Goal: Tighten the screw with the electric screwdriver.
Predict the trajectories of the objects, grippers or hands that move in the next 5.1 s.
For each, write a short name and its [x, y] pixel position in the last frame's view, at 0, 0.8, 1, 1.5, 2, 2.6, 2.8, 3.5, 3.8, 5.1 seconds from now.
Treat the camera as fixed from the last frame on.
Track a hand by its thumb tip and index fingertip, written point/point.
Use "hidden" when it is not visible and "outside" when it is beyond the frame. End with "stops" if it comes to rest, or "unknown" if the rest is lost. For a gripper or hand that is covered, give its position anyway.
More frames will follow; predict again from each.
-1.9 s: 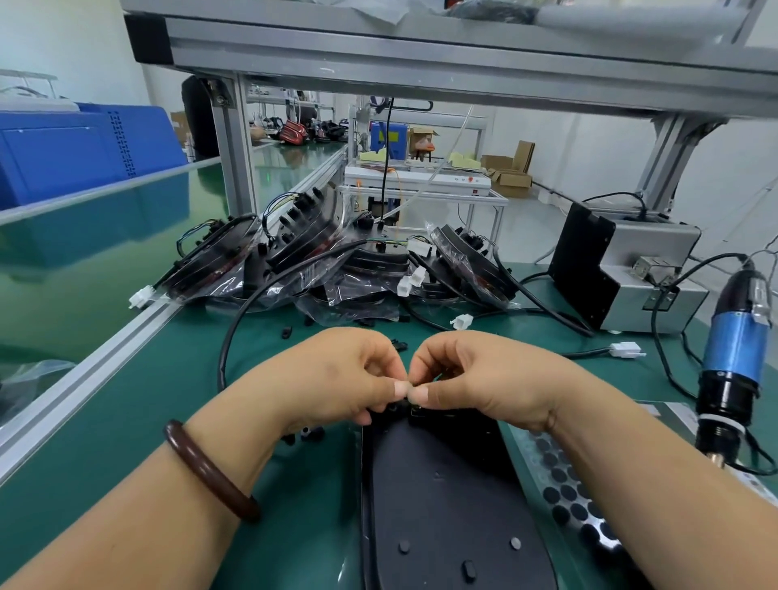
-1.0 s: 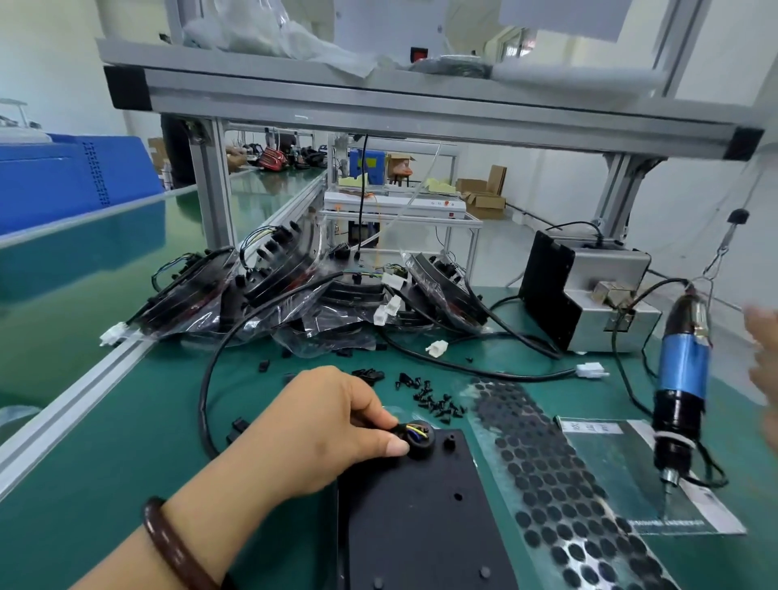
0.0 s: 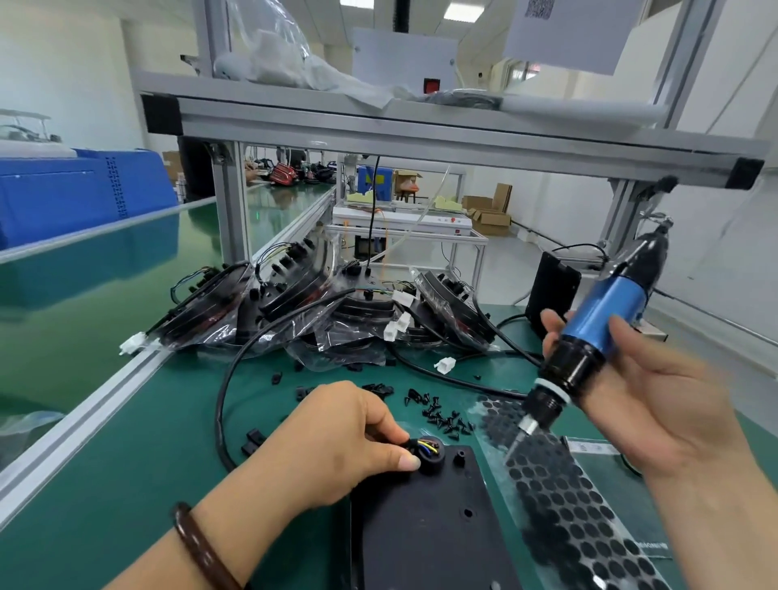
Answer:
blue and black electric screwdriver: [598, 326] [512, 270] [509, 272] [507, 293] [498, 302] [475, 303] [482, 302] [476, 304] [473, 307] [453, 284]
left hand: [421, 463]/[411, 446] [420, 473]/[412, 451] [422, 474]/[413, 450] [418, 474]/[408, 448] [419, 474]/[409, 451] [420, 473]/[403, 453] [418, 474]/[408, 452] [421, 474]/[419, 423] [423, 474]/[414, 432] [413, 471]/[409, 436]
right hand: [607, 323]/[574, 302] [515, 268]/[497, 242] [493, 274]/[483, 235] [496, 262]/[490, 250] [484, 269]/[483, 258] [453, 272]/[456, 255] [466, 271]/[466, 255] [460, 271]/[460, 254] [460, 276]/[460, 255] [399, 287]/[417, 239]

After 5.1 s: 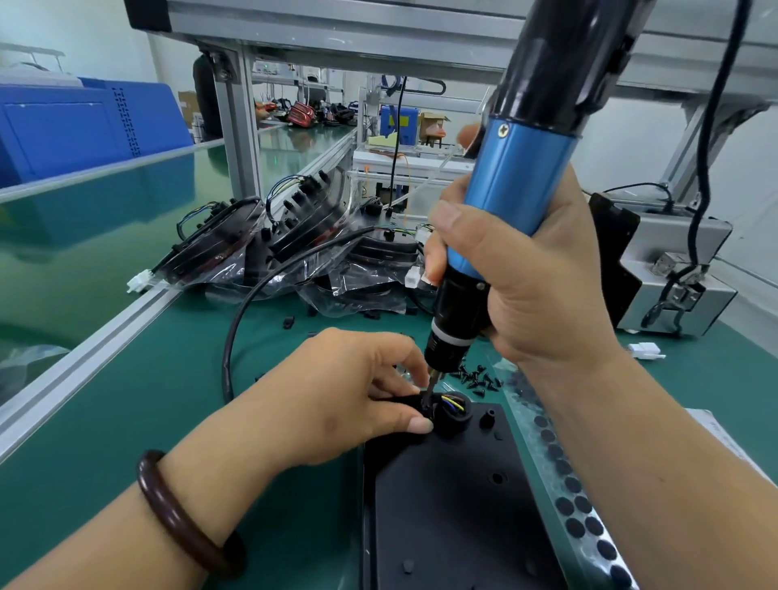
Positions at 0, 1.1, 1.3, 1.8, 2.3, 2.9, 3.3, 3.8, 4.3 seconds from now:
blue and black electric screwdriver: [517, 182] [508, 180] [502, 182] [527, 197] [489, 188] [743, 176] [719, 255] [726, 265] [671, 307]
left hand: [435, 429]/[432, 390] [431, 426]/[429, 394] [429, 427]/[432, 391] [423, 427]/[431, 399] [421, 425]/[428, 396] [414, 420]/[437, 385] [441, 405]/[429, 398] [449, 380]/[424, 399] [452, 407]/[439, 400]
right hand: [430, 207]/[456, 142] [426, 215]/[451, 165] [419, 224]/[446, 172] [432, 231]/[445, 143] [414, 234]/[430, 175] [671, 146]/[689, 129] [668, 232]/[683, 233] [673, 232]/[689, 236] [638, 270]/[636, 286]

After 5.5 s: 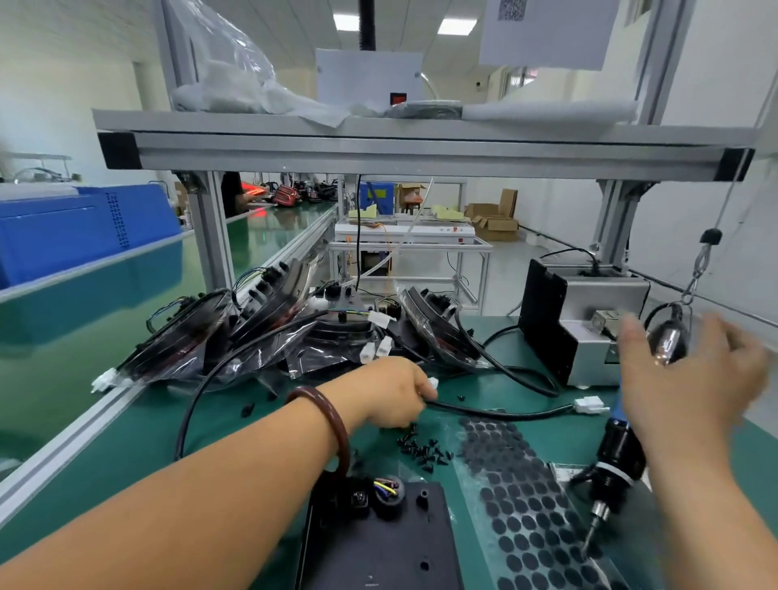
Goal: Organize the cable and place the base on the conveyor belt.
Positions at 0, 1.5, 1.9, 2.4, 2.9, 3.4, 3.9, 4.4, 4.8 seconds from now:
blue and black electric screwdriver: [632, 420] [650, 410] stops
sheet of round black stickers: [520, 511] [508, 501] [507, 504] [526, 533] stops
small round black sticker: hidden hidden hidden [479, 386] [458, 370] [441, 373] [445, 376] [426, 402] [418, 511]
left hand: [415, 401]/[431, 394] [447, 408]/[461, 392] [450, 404]/[458, 390] [422, 366]/[429, 348] [440, 378]/[449, 349] [407, 383]/[422, 356] [410, 389]/[426, 360] [355, 385]/[376, 354] [337, 503]/[364, 467]
right hand: [625, 315]/[659, 334] [467, 406]/[465, 425] [470, 393]/[465, 409] [482, 383]/[478, 409] [459, 374]/[449, 393] [450, 370]/[442, 375] [447, 371]/[445, 385] [419, 409]/[426, 415] [426, 518]/[432, 545]

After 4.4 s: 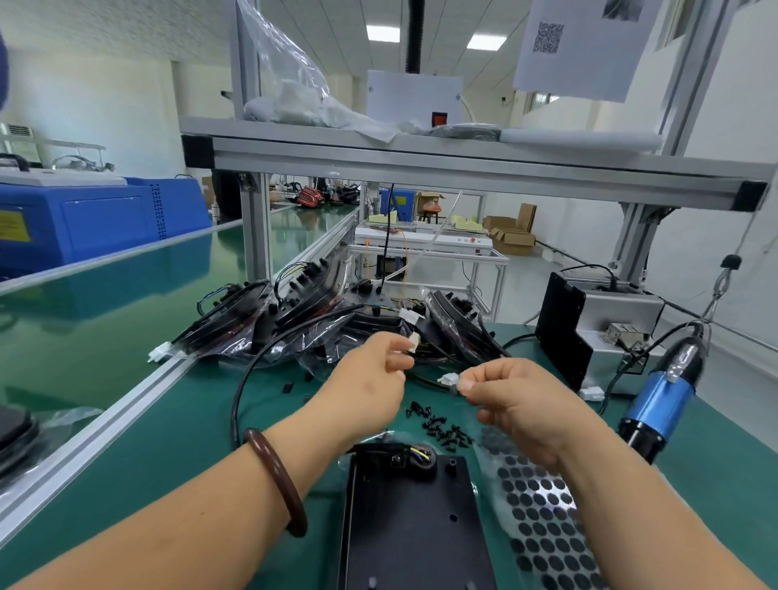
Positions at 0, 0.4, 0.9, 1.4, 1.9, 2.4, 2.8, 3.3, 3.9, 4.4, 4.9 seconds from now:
black cable with white connector: [260, 354] [260, 354] [260, 354] [260, 354] [260, 354] [260, 354] [260, 354] [260, 354] [283, 461] [328, 316] [381, 328]
small round black sticker: [457, 384] [450, 470] [454, 512] [451, 516] [453, 520] [456, 523] hidden hidden hidden hidden hidden
left hand: [394, 366]/[413, 341] [384, 456]/[410, 426] [407, 508]/[422, 502] [406, 506]/[419, 506] [420, 523]/[438, 520] [415, 531]/[443, 537] [404, 519]/[432, 529] [427, 547]/[453, 536] [347, 321]/[353, 313] [325, 309]/[321, 311] [379, 217]/[399, 205]
right hand: [450, 390]/[457, 395] [455, 479]/[463, 495] [456, 512]/[467, 538] [453, 511]/[467, 534] [459, 513]/[464, 530] [456, 509]/[456, 525] [486, 443]/[489, 471] [467, 438]/[470, 462] [463, 456]/[445, 458] [455, 451]/[441, 460] [343, 380]/[321, 334]

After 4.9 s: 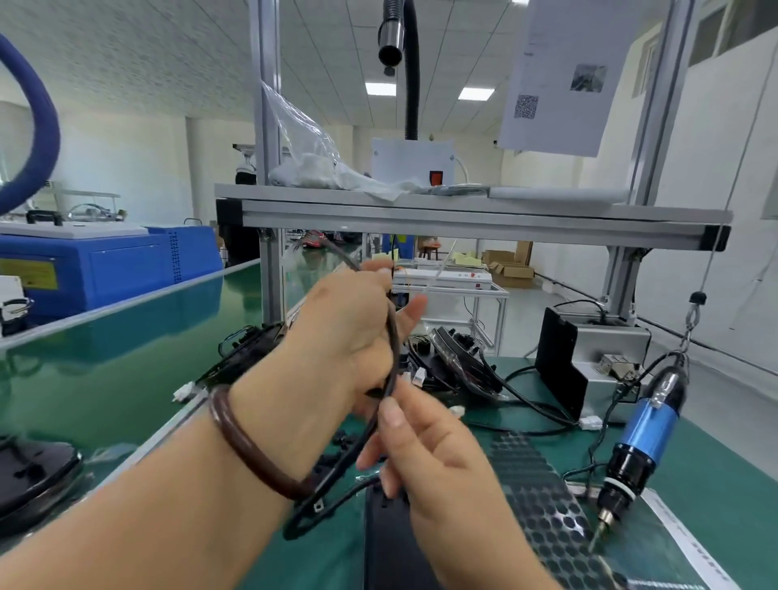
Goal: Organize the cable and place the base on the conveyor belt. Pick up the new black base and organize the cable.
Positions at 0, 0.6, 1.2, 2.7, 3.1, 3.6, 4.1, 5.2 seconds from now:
black oval plastic base: [391, 547] [391, 547] [426, 558] outside outside outside stops
black cable with white connector: [391, 365] outside [401, 512] outside outside outside stops
black oval plastic base: [243, 356] [243, 356] [243, 356] [243, 356] [243, 356] [243, 356] [242, 350] [231, 337]
left hand: [391, 273]/[407, 263] [340, 467]/[348, 474] [381, 557]/[338, 484] outside outside outside [201, 361]/[177, 345] [204, 331]/[210, 323]
right hand: [369, 408]/[349, 372] [517, 486]/[503, 465] [486, 512]/[475, 482] outside outside [47, 349]/[72, 386] [262, 349]/[258, 377] [230, 347]/[238, 367]

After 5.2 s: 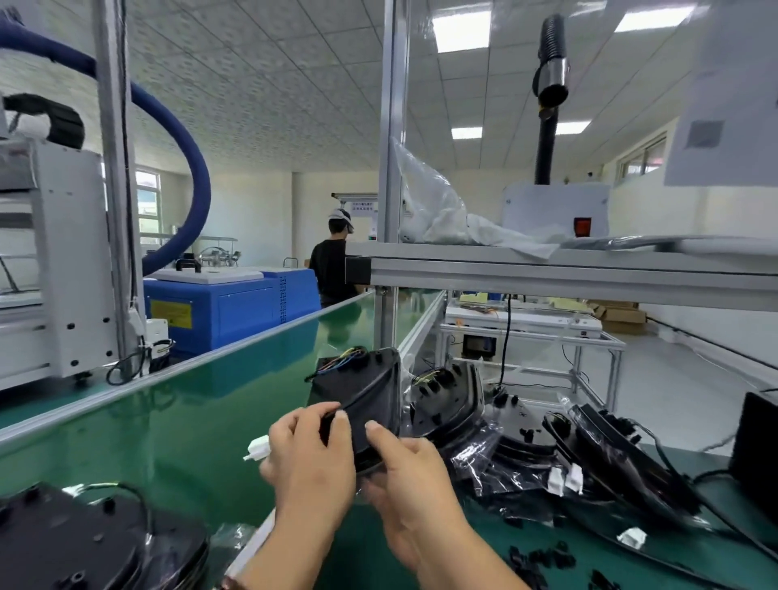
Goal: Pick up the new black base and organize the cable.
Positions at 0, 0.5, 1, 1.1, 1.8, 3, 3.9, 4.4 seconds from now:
black oval plastic base: [355, 408] outside outside outside outside stops
black cable with white connector: [371, 389] outside outside outside [649, 404] [640, 322] [646, 327] [549, 421]
left hand: [336, 408]/[342, 399] outside outside outside [580, 305]/[533, 332] [742, 287]/[712, 310] [616, 345]/[607, 355] [569, 374]/[574, 369]
right hand: [362, 429]/[365, 449] outside unknown

